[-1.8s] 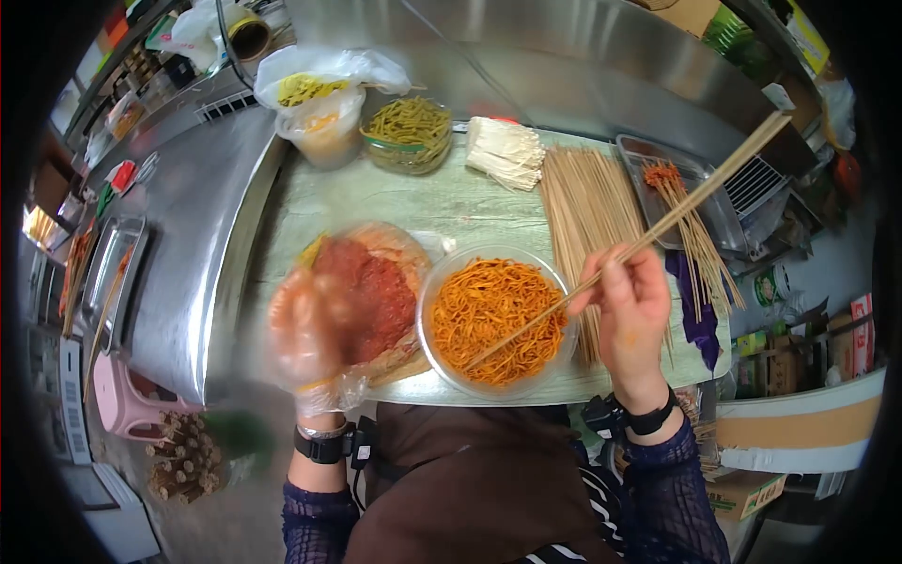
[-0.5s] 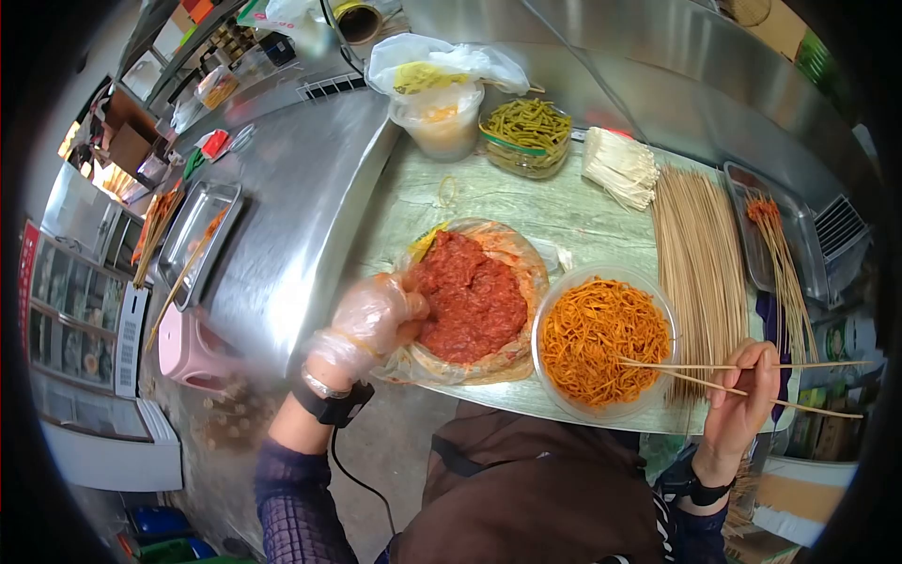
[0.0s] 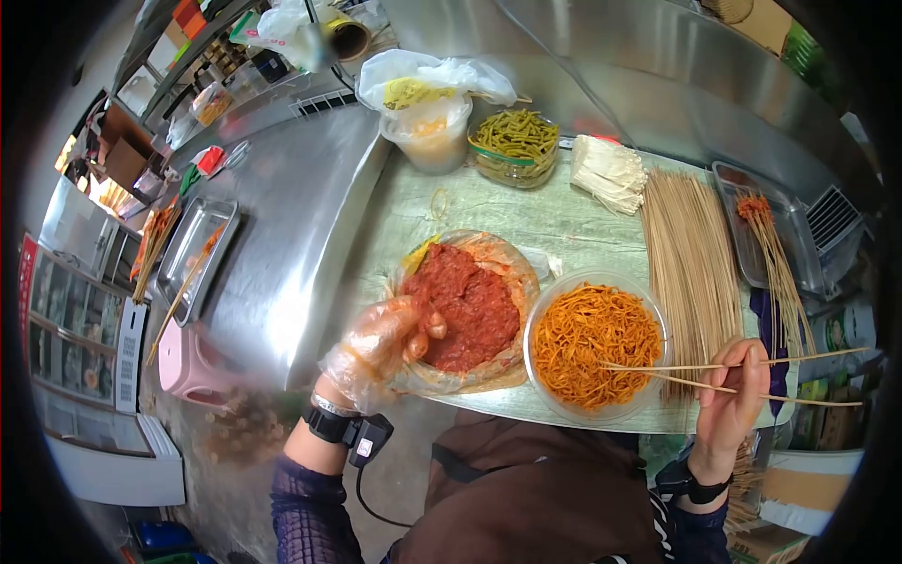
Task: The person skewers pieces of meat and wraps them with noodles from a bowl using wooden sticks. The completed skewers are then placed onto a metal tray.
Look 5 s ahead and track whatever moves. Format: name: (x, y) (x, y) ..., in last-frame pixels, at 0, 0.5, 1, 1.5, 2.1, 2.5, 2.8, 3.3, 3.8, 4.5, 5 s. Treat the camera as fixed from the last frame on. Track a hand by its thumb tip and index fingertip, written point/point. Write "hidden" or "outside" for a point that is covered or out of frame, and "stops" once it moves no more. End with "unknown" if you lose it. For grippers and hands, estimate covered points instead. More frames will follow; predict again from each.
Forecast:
pair of wooden skewers: (738, 376) (736, 384) (736, 386) (737, 384) (739, 388) (745, 387) (777, 384) (786, 379) (784, 360) (756, 385) (688, 362)
piece of raw red meat: hidden hidden hidden (428, 311) (449, 305) (450, 313) (460, 319) (481, 329) (540, 347) (565, 369) (547, 366)
left hand: (411, 309)/(428, 321) (431, 322)/(424, 316) (424, 319)/(424, 311) (441, 309)/(433, 305) (439, 303)/(443, 295) (430, 296)/(437, 292) (451, 315)/(454, 299) (478, 325)/(481, 307) (517, 330)/(532, 313) (573, 371)/(570, 334) (551, 382)/(560, 352)
right hand: (757, 347)/(733, 363) (754, 354)/(729, 367) (755, 355)/(729, 368) (754, 355)/(728, 368) (754, 359)/(729, 372) (758, 358)/(732, 366) (767, 351)/(735, 358) (740, 338)/(705, 347) (782, 325)/(741, 338) (741, 355)/(692, 372) (749, 340)/(713, 336)

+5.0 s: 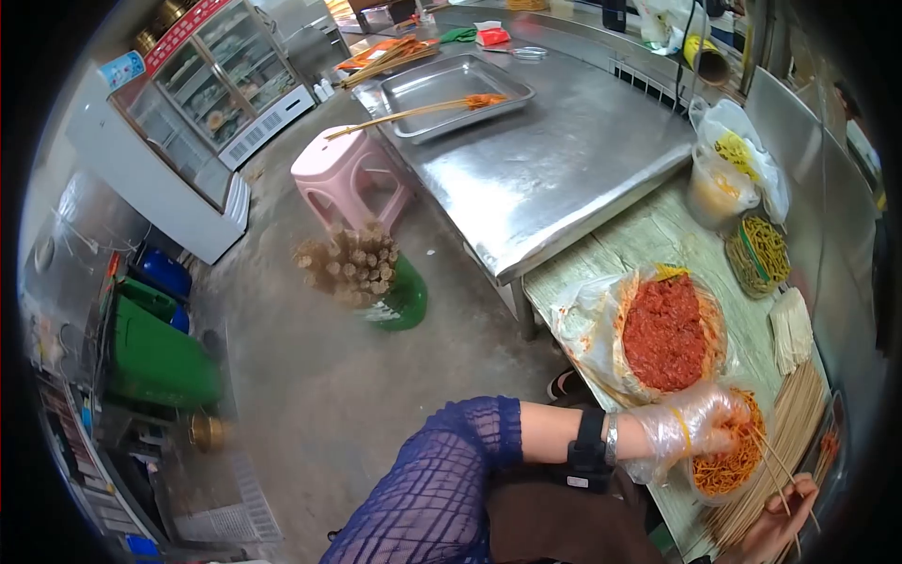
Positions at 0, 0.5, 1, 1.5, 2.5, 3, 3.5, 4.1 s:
pair of wooden skewers: (784, 488) (780, 506) hidden hidden (797, 512) (792, 515) (791, 499) (796, 506)
piece of raw red meat: (733, 429) (733, 434) (736, 437) (734, 437) (741, 437) (743, 438) (733, 451) (742, 443)

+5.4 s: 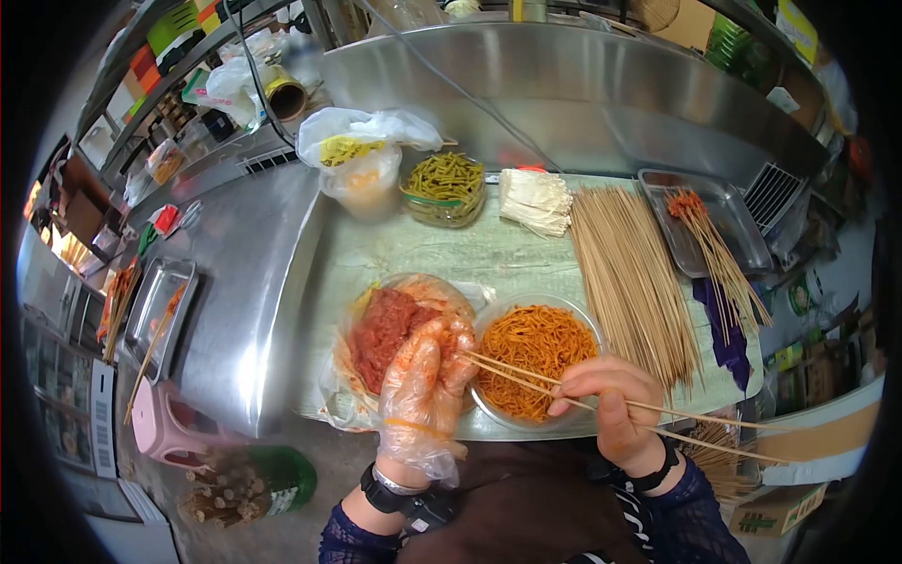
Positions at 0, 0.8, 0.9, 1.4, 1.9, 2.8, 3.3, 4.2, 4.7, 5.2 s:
pair of wooden skewers: (623, 409) (591, 484) (585, 444) (733, 254) hidden hidden hidden hidden hidden hidden
pair of wooden skewers: hidden hidden hidden hidden hidden (683, 261) (645, 327) (668, 367) (690, 368) (744, 354)
piece of raw red meat: (454, 352) (452, 370) (517, 323) (687, 174) hidden hidden hidden hidden hidden hidden
left hand: (427, 346)/(441, 325) (428, 352)/(439, 336) (415, 344)/(431, 326) (368, 334)/(353, 314) (368, 335)/(357, 315) (366, 337)/(362, 320) (316, 341)/(313, 326) (358, 372)/(357, 378) (367, 353)/(369, 353) (385, 349)/(384, 337)
right hand: (607, 391)/(569, 390) (494, 407)/(479, 392) (512, 405)/(499, 388) (744, 262)/(732, 247) (663, 251)/(660, 252) (703, 238)/(694, 245) (602, 346)/(592, 355) (683, 338)/(663, 355) (692, 339)/(667, 353) (720, 327)/(687, 334)

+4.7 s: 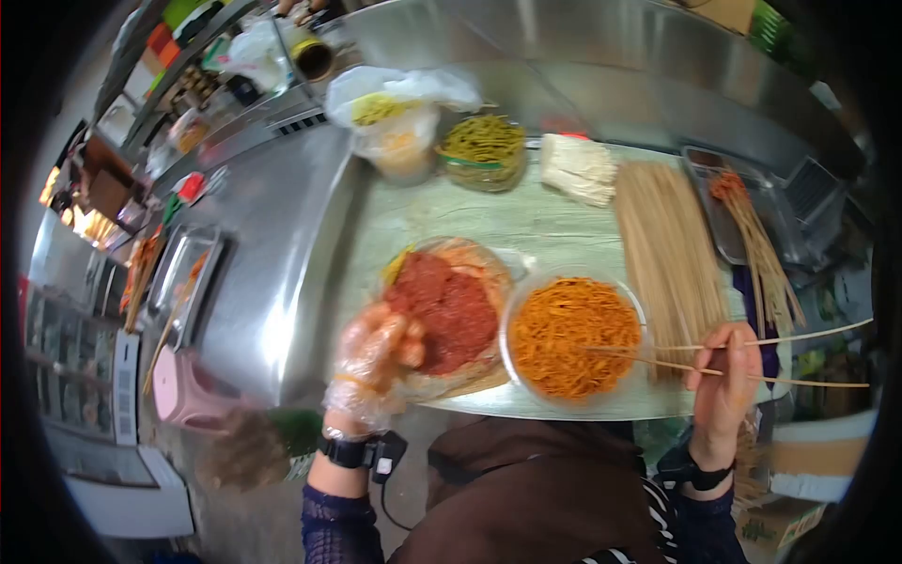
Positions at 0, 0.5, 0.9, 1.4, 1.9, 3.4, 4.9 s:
pair of wooden skewers: (736, 361) (790, 353) (787, 350) (779, 350) (784, 350) (754, 346) (763, 376)
piece of raw red meat: (404, 338) hidden hidden hidden (449, 346) (483, 345) (533, 357)
left hand: (397, 320)/(400, 320) (418, 317)/(416, 303) (424, 321)/(422, 307) (453, 334)/(451, 318) (437, 334)/(438, 316) (466, 328)/(477, 320) (525, 341)/(530, 325)
right hand: (740, 330)/(714, 342) (770, 321)/(736, 324) (755, 320)/(724, 330) (778, 322)/(744, 334) (780, 320)/(747, 333) (789, 315)/(764, 327) (765, 348)/(738, 376)

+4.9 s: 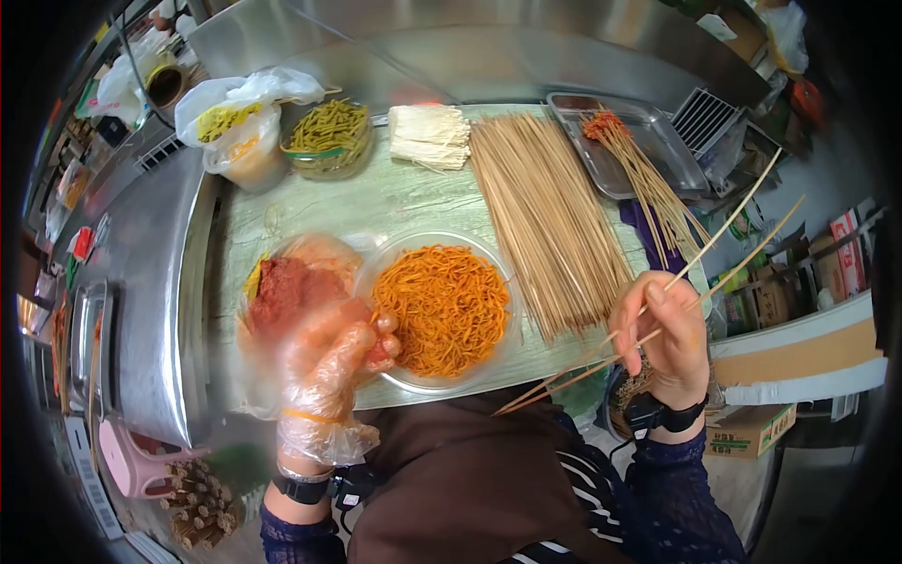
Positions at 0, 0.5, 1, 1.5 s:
pair of wooden skewers: (662, 313) (658, 276) stops
right hand: (658, 281)/(630, 319) (641, 245)/(604, 267) stops

